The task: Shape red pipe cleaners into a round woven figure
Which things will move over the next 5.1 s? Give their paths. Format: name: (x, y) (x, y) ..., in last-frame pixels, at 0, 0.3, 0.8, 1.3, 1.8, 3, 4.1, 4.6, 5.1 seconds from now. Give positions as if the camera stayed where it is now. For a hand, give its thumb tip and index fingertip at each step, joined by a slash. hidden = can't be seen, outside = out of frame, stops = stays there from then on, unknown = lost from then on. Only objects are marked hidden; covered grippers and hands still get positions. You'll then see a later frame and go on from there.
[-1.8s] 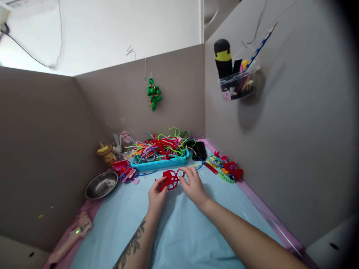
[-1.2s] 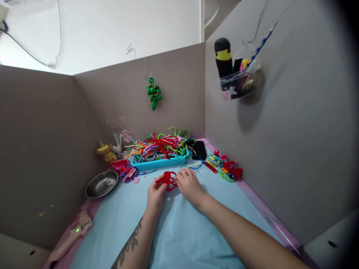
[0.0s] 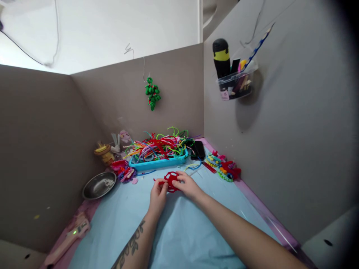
red woven pipe cleaner figure: (172, 181) (175, 178) (177, 174) (174, 182) (170, 182) (164, 175) (162, 177) (167, 179) (168, 180)
left hand: (167, 183)/(167, 183) (165, 182)/(165, 182) (142, 175)/(141, 172) (163, 182)/(161, 183) (167, 180)/(165, 173) (164, 180)/(158, 171) (162, 180)/(156, 173) (165, 181)/(163, 176) (169, 182)/(164, 177)
right hand: (172, 182)/(172, 182) (174, 181)/(174, 184) (178, 173)/(179, 177) (178, 173)/(180, 181) (173, 180)/(174, 178) (171, 186)/(170, 185) (170, 196)/(164, 197) (174, 183)/(171, 183) (175, 183)/(169, 182)

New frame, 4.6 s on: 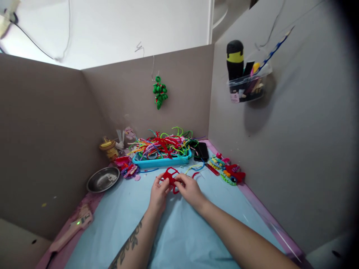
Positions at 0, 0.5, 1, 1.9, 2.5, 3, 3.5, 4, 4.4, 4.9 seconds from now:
red woven pipe cleaner figure: (171, 178) (172, 179) (171, 177) (176, 183) (180, 184) (168, 180) (170, 178) (174, 181) (175, 183) (169, 176)
left hand: (169, 180)/(166, 174) (172, 181)/(167, 175) (174, 182)/(168, 175) (176, 187)/(165, 170) (179, 189)/(175, 174) (168, 179)/(158, 171) (172, 181)/(162, 170) (178, 186)/(164, 170) (175, 183)/(172, 173) (166, 178)/(165, 172)
right hand: (177, 182)/(174, 181) (178, 182)/(172, 181) (177, 180)/(177, 181) (181, 174)/(178, 173) (181, 171)/(180, 177) (180, 181)/(179, 177) (177, 183)/(172, 184) (180, 177)/(180, 180) (181, 176)/(182, 181) (177, 180)/(176, 178)

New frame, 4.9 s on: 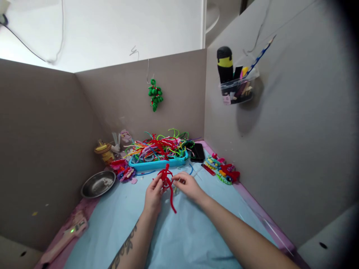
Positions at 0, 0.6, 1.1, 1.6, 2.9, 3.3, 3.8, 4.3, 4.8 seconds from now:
red woven pipe cleaner figure: (166, 178) (166, 182) (167, 180) (170, 181) (171, 185) (175, 179) (172, 183) (168, 182) (166, 180)
left hand: (162, 180)/(162, 174) (165, 180)/(161, 175) (165, 182)/(162, 173) (169, 187)/(164, 174) (164, 183)/(161, 178) (163, 180)/(161, 176) (169, 184)/(165, 176) (165, 181)/(160, 174) (165, 182)/(156, 172)
right hand: (174, 182)/(172, 180) (170, 193)/(169, 195) (174, 178)/(173, 183) (177, 175)/(175, 177) (174, 187)/(174, 176) (176, 179)/(178, 172) (177, 176)/(178, 179) (176, 178)/(176, 175) (172, 187)/(169, 187)

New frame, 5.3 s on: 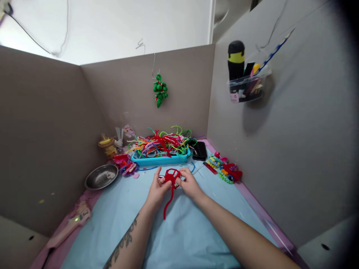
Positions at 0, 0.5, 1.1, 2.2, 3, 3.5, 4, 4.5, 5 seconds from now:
red woven pipe cleaner figure: (172, 178) (175, 174) (172, 173) (172, 175) (166, 176) (154, 172) (166, 175) (171, 176) (171, 177)
left hand: (171, 181)/(161, 168) (170, 179)/(167, 178) (171, 181)/(168, 183) (175, 182)/(172, 174) (166, 178)/(164, 173) (158, 177)/(157, 171) (165, 178)/(163, 173) (169, 179)/(167, 174) (170, 179)/(167, 174)
right hand: (176, 178)/(175, 179) (180, 170)/(178, 174) (175, 176)/(174, 179) unknown

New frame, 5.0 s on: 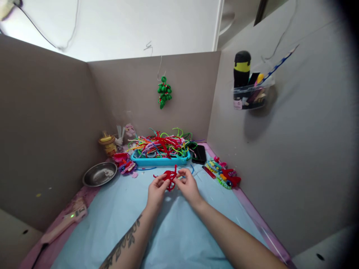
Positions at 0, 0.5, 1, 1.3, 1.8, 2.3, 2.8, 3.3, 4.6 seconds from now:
red woven pipe cleaner figure: (170, 179) (169, 177) (167, 176) (163, 177) (169, 177) (171, 177) (162, 175) (162, 174) (167, 175)
left hand: (169, 180)/(167, 175) (168, 180)/(165, 175) (165, 178)/(162, 173) (161, 176)/(158, 171) (168, 180)/(165, 174) (171, 183)/(168, 177) (160, 176)/(157, 171) (163, 177)/(159, 173) (168, 180)/(164, 175)
right hand: (175, 179)/(178, 174) (169, 191)/(166, 190) (168, 198)/(164, 200) (167, 214)/(164, 218) (178, 177)/(177, 178) (177, 181)/(174, 183) (166, 197)/(160, 188) (163, 200)/(159, 185) (170, 186)/(170, 185)

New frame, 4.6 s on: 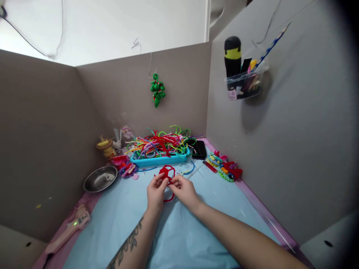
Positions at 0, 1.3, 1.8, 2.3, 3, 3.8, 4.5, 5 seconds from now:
red woven pipe cleaner figure: (167, 174) (164, 175) (170, 177) (169, 177) (170, 177) (172, 180) stops
left hand: (168, 179)/(164, 174) (167, 180)/(167, 175) (170, 183)/(172, 178) (171, 182)/(171, 175) (172, 182)/(171, 177) stops
right hand: (171, 185)/(170, 184) (176, 183)/(170, 184) (180, 173)/(181, 172) (175, 182)/(172, 184) (175, 178)/(175, 178) stops

